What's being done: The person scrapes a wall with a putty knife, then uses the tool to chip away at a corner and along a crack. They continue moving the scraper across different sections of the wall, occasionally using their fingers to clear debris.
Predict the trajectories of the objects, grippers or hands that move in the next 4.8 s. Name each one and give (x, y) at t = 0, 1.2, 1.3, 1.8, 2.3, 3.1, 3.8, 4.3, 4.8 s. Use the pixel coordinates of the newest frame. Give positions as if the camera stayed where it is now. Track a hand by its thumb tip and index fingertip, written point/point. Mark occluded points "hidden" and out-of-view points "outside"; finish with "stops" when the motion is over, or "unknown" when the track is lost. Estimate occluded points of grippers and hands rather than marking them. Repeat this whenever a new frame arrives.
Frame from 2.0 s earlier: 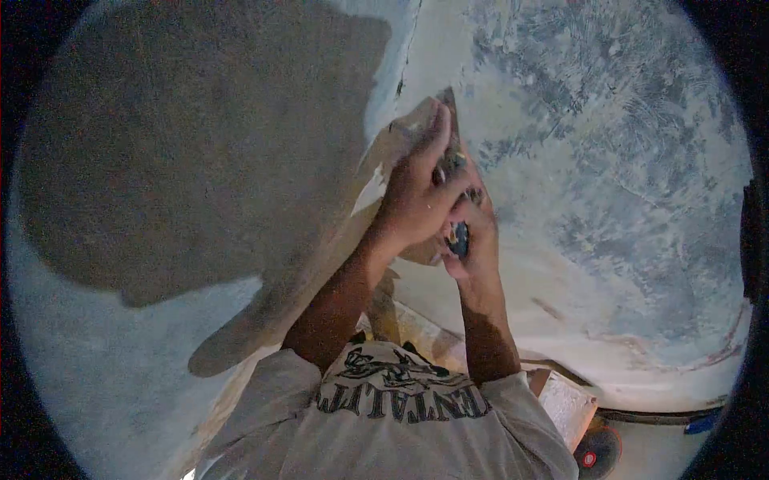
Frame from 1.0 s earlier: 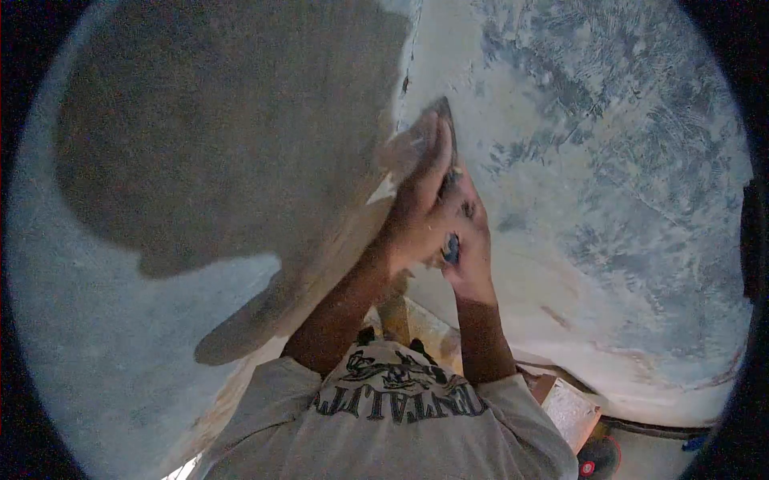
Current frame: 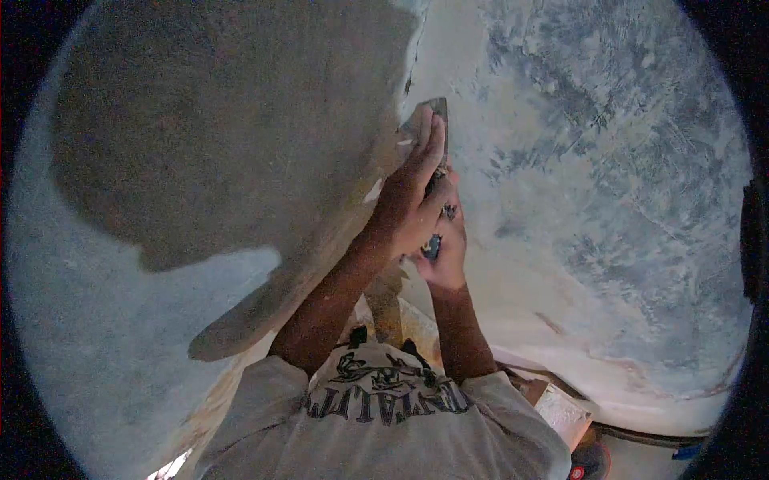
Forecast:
putty knife with paint-stained blue handle: (441, 175) (430, 184) (433, 187) (433, 182) (415, 191) (437, 189) (438, 183) (442, 190) (443, 194)
left hand: (446, 182)/(439, 121) (444, 193)/(435, 132) (440, 193)/(431, 132) (442, 189)/(435, 127) (413, 154)/(437, 164) (426, 119)/(448, 163) (422, 113)/(444, 156) (423, 118)/(447, 162) (425, 128)/(450, 165)
right hand: (425, 226)/(437, 187) (392, 244)/(409, 204) (392, 245)/(413, 207) (389, 233)/(417, 185) (406, 246)/(439, 185) (414, 229)/(420, 242) (429, 219)/(431, 240) (437, 227)/(438, 247) (441, 228)/(439, 247)

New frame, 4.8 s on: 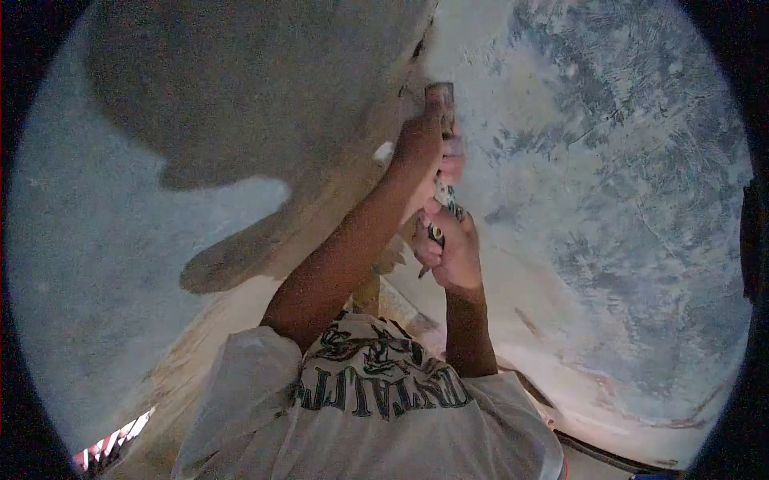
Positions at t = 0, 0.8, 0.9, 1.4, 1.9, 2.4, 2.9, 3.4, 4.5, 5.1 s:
putty knife with paint-stained blue handle: (442, 166) (441, 163) (445, 168) (446, 163) (445, 149) (446, 159) (443, 164) (439, 147) (473, 178) (452, 159)
thin brown stick: (424, 270) (423, 269) (430, 271) (432, 270) (437, 261) (437, 270) (432, 277) (429, 266) (455, 278) hidden
left hand: (433, 95)/(453, 137) (424, 94)/(451, 129) (428, 91)/(453, 129) (430, 94)/(454, 133) (424, 78)/(449, 116) (419, 80)/(446, 116) (420, 88)/(446, 122) (411, 82)/(441, 109) (464, 114)/(488, 153) (452, 92)/(468, 139)
right hand: (434, 199)/(429, 220) (435, 194)/(430, 216) (439, 199)/(435, 218) (443, 195)/(440, 213) (443, 184)/(440, 204) (446, 192)/(445, 213) (443, 194)/(438, 217) (437, 178)/(432, 200) (459, 214)/(456, 223) (434, 192)/(428, 211)

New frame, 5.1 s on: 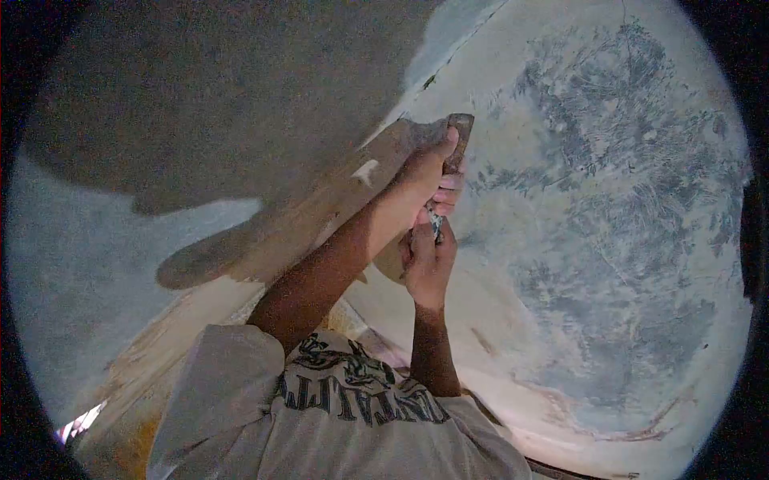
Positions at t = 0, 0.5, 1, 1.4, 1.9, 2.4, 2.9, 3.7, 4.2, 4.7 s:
putty knife with paint-stained blue handle: (443, 187) (441, 181) (437, 182) (432, 188) (439, 198) (458, 179) (469, 197) (484, 185) (475, 183) (478, 191)
thin brown stick: hidden hidden hidden (387, 279) (400, 290) (420, 277) (431, 300) (436, 276) (433, 274) (425, 282)
left hand: (453, 128)/(460, 171) (451, 122)/(457, 162) (453, 123)/(458, 160) (450, 123)/(452, 161) (449, 124)/(457, 164) (463, 113)/(474, 151) (475, 137)/(483, 176) (508, 218)/(506, 132) (490, 196)/(489, 115) (488, 209)/(498, 129)
right hand: (424, 214)/(414, 230) (419, 205)/(409, 223) (420, 204)/(405, 221) (410, 210)/(400, 223) (427, 209)/(414, 228) (449, 203)/(435, 226) (459, 230)/(447, 238) (456, 234)/(453, 214) (464, 205)/(448, 196) (457, 218)/(445, 210)

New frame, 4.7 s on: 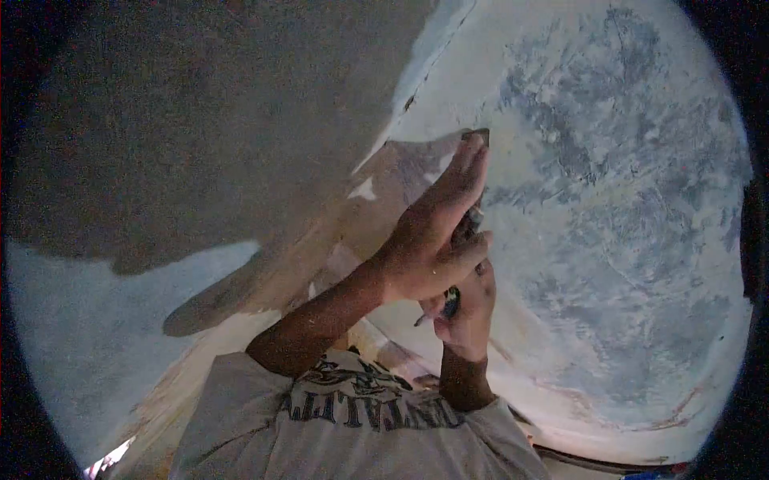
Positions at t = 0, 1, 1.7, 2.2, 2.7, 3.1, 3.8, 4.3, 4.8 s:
putty knife with paint-stained blue handle: (470, 220) (477, 230) (475, 215) (484, 224) (485, 225) (484, 232) (571, 208) (577, 154) (572, 141)
thin brown stick: (423, 318) (431, 319) (435, 318) (448, 326) (450, 333) hidden hidden hidden hidden
left hand: (482, 236)/(485, 150) (488, 231)/(485, 153) (485, 217)/(483, 143) (492, 212)/(485, 139) (489, 224)/(489, 155) (495, 229)/(473, 154) (519, 220)/(528, 140) (530, 172)/(538, 112) (518, 134)/(518, 95)
right hand: (450, 252)/(438, 242) (467, 246)/(447, 251) (475, 237)/(453, 257) (484, 239)/(464, 255) (479, 243)/(460, 258) (475, 266)/(465, 263) (581, 289)/(588, 228) (614, 238)/(599, 159) (616, 221)/(591, 137)

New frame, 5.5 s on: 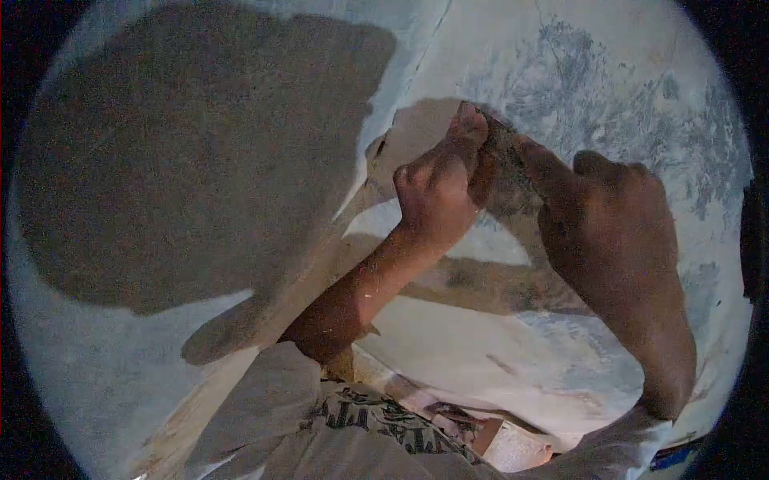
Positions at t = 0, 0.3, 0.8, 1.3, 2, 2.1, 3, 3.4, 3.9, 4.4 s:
putty knife with paint-stained blue handle: (513, 150) (533, 149) (558, 153) (568, 156) (583, 219) (581, 222) (553, 242) (554, 265) (535, 278) (513, 133)
thin brown stick: hidden hidden hidden (571, 194) hidden hidden (613, 205) (590, 224) (500, 195) (456, 176)
left hand: (484, 153)/(477, 116) (499, 147)/(496, 119) (498, 148)/(499, 116) (503, 152)/(496, 117) (567, 246)/(582, 195) (574, 260)/(586, 213) (544, 239)/(556, 198) (524, 261)/(536, 225) (529, 241)/(536, 201) (465, 180)/(474, 158)
right hand: (570, 208)/(535, 149) (571, 205)/(528, 131) (580, 190)/(597, 132) (610, 141)/(626, 147) (685, 233)/(653, 212) (679, 215)/(648, 199) (613, 218)/(642, 171) (645, 239)/(652, 188) (604, 232)/(611, 188) (577, 151)/(608, 135)

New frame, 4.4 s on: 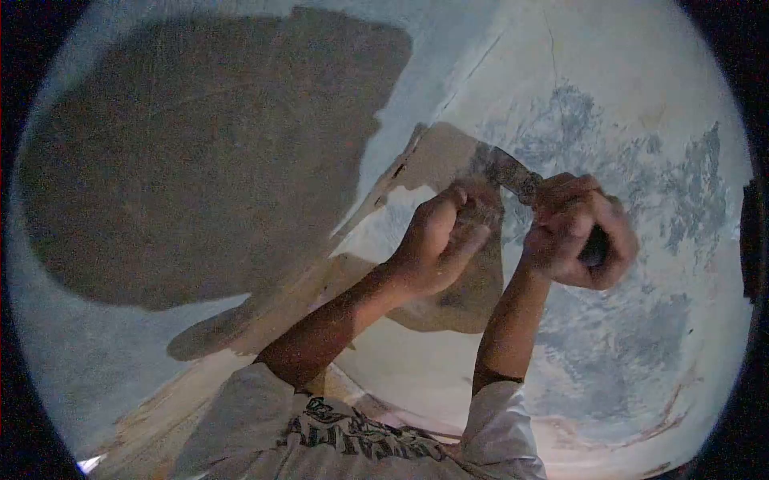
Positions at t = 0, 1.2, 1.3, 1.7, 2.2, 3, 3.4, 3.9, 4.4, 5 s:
putty knife with paint-stained blue handle: (535, 192) (526, 177) (529, 181) (529, 170) (534, 164) (530, 167) (535, 169) (533, 171) (545, 174) (519, 222)
thin brown stick: (471, 214) (496, 211) (497, 213) (491, 212) (500, 209) (493, 205) (499, 207) (498, 207) (509, 212) (440, 209)
left hand: (479, 218)/(487, 200) (464, 234)/(477, 178) (470, 226)/(480, 164) (472, 232)/(481, 174) (481, 221)/(487, 159) (471, 221)/(482, 160) (472, 223)/(479, 160) (474, 221)/(479, 153) (485, 225)/(489, 155) (466, 217)/(469, 210)
right hand: (578, 210)/(601, 200) (563, 174)/(557, 194) (568, 176)/(563, 198) (575, 154)/(570, 176) (573, 148)/(572, 168) (569, 148)/(568, 171) (567, 146)/(566, 164) (582, 160)/(574, 174) (590, 166)/(579, 179) (519, 226)/(522, 226)

